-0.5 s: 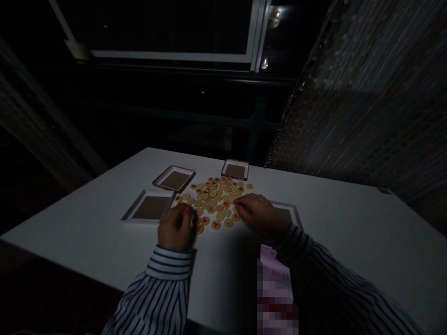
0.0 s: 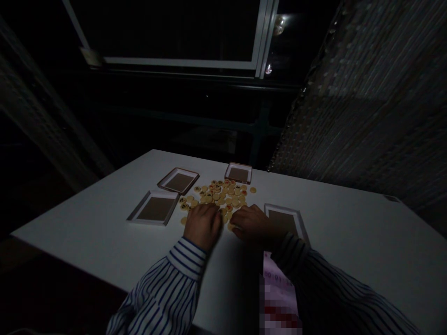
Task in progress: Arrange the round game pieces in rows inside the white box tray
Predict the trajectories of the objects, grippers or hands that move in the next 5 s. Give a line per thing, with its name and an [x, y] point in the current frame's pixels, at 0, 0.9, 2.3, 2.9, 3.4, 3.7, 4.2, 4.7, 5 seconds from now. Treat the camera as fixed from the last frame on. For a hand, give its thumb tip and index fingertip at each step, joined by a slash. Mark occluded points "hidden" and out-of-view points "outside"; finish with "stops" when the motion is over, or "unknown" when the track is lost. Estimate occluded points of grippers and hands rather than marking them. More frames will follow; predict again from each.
left hand: [220, 215]/[222, 211] [222, 222]/[225, 217] [226, 221]/[226, 217] [219, 218]/[219, 215] [225, 222]/[224, 217] [226, 222]/[225, 219] [226, 216]/[223, 212] [227, 213]/[227, 214] [222, 211]/[223, 213]
right hand: [234, 230]/[233, 225] [234, 230]/[232, 227] [232, 225]/[227, 216] [234, 234]/[233, 224] [234, 236]/[235, 226] [234, 232]/[235, 223] [237, 219]/[234, 214] [232, 217]/[226, 210] [231, 215]/[226, 211]

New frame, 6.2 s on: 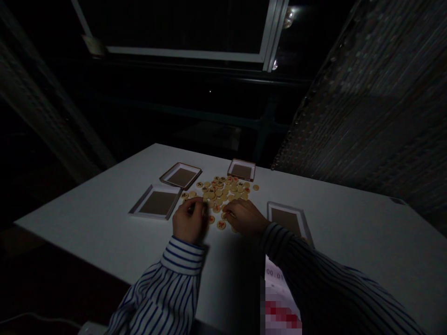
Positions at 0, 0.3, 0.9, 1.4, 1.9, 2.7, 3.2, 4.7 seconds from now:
left hand: [201, 202]/[202, 200] [201, 201]/[203, 201] [187, 188]/[188, 186] [178, 190]/[180, 187] [179, 190]/[181, 188] [186, 192]/[188, 189] [200, 199]/[198, 191] [183, 207]/[186, 200]
right hand: [226, 215]/[224, 214] [226, 216]/[224, 216] [219, 196]/[217, 195] [211, 188]/[211, 190] [209, 189]/[208, 191] [206, 192]/[205, 193] [199, 190]/[196, 194] [223, 190]/[222, 192]

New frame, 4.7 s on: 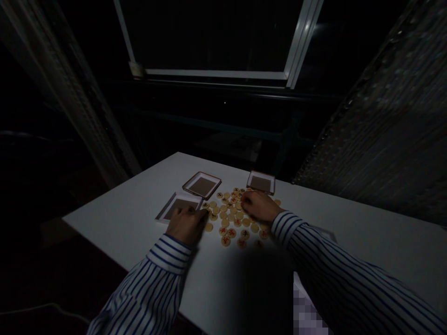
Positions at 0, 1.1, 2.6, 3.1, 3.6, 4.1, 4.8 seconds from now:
round wooden game piece with dark character: hidden [238, 200] [255, 217] [278, 225] [292, 225] [299, 221] [301, 232]
left hand: [206, 217]/[208, 211] [235, 208]/[233, 199] [257, 222]/[253, 213] [280, 232]/[276, 221] [293, 233]/[290, 222] [299, 227]/[297, 217] [300, 238]/[300, 228]
right hand: [245, 203]/[243, 205] [240, 197]/[239, 202] [279, 204]/[272, 208] [301, 218]/[289, 214] [313, 220]/[302, 217] [315, 218]/[307, 217] [308, 230]/[302, 229]

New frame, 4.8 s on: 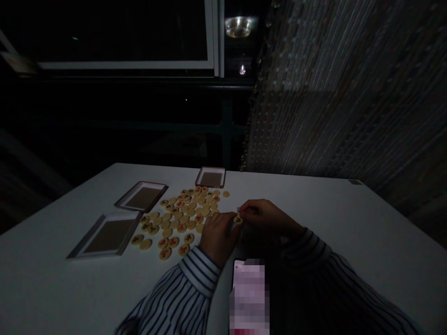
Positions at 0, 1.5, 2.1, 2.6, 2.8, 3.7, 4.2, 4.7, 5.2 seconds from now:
round wooden game piece with dark character: [238, 220] [238, 219] [239, 222] [239, 219] [239, 219] [238, 221] [239, 221] [241, 221] [245, 227]
right hand: [242, 216]/[239, 216] [243, 219]/[237, 215] [243, 218]/[239, 217] [243, 216]/[240, 215] [243, 216]/[239, 213] [241, 223]/[237, 218] [241, 225]/[238, 220] [243, 225]/[243, 222] [248, 228]/[250, 228]

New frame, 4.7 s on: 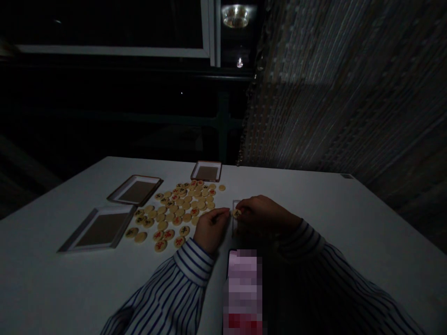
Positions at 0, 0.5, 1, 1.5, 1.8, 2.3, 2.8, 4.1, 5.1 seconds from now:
round wooden game piece with dark character: [237, 213] [240, 218] [238, 221] [237, 223] [237, 224] [236, 226] [236, 226] [239, 226] hidden
left hand: [230, 214]/[231, 211] [231, 221]/[234, 216] [231, 224]/[236, 217] [231, 224]/[235, 217] [231, 224]/[235, 218] [231, 223]/[234, 218] [231, 223]/[235, 218] [222, 212]/[222, 208] [177, 215]/[175, 209]
right hand: [238, 216]/[238, 214] [243, 220]/[246, 220] [243, 222]/[244, 222] [242, 223]/[245, 224] [243, 224]/[246, 224] [243, 225]/[245, 225] [243, 224]/[244, 225] [247, 212]/[246, 212] [245, 217]/[240, 211]

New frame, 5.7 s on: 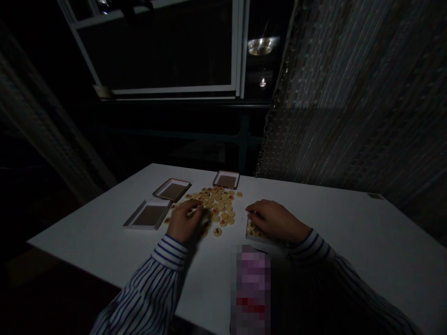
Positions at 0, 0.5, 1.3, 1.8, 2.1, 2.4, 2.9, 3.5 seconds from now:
round wooden game piece with dark character: [217, 232] [217, 232] [217, 232] [217, 232] [217, 232] [217, 232] [217, 229] [221, 223]
left hand: [202, 208]/[203, 205] [212, 229]/[213, 220] [216, 240]/[216, 228] [217, 239]/[217, 228] [217, 238]/[217, 229] [218, 237]/[217, 230] [218, 234]/[219, 224] [222, 229]/[223, 219]
right hand: [251, 215]/[247, 212] [242, 217]/[239, 214] [228, 231]/[226, 225] [226, 234]/[222, 224] [226, 234]/[223, 224] [227, 232]/[224, 223] [230, 228]/[226, 220] [238, 221]/[234, 214]

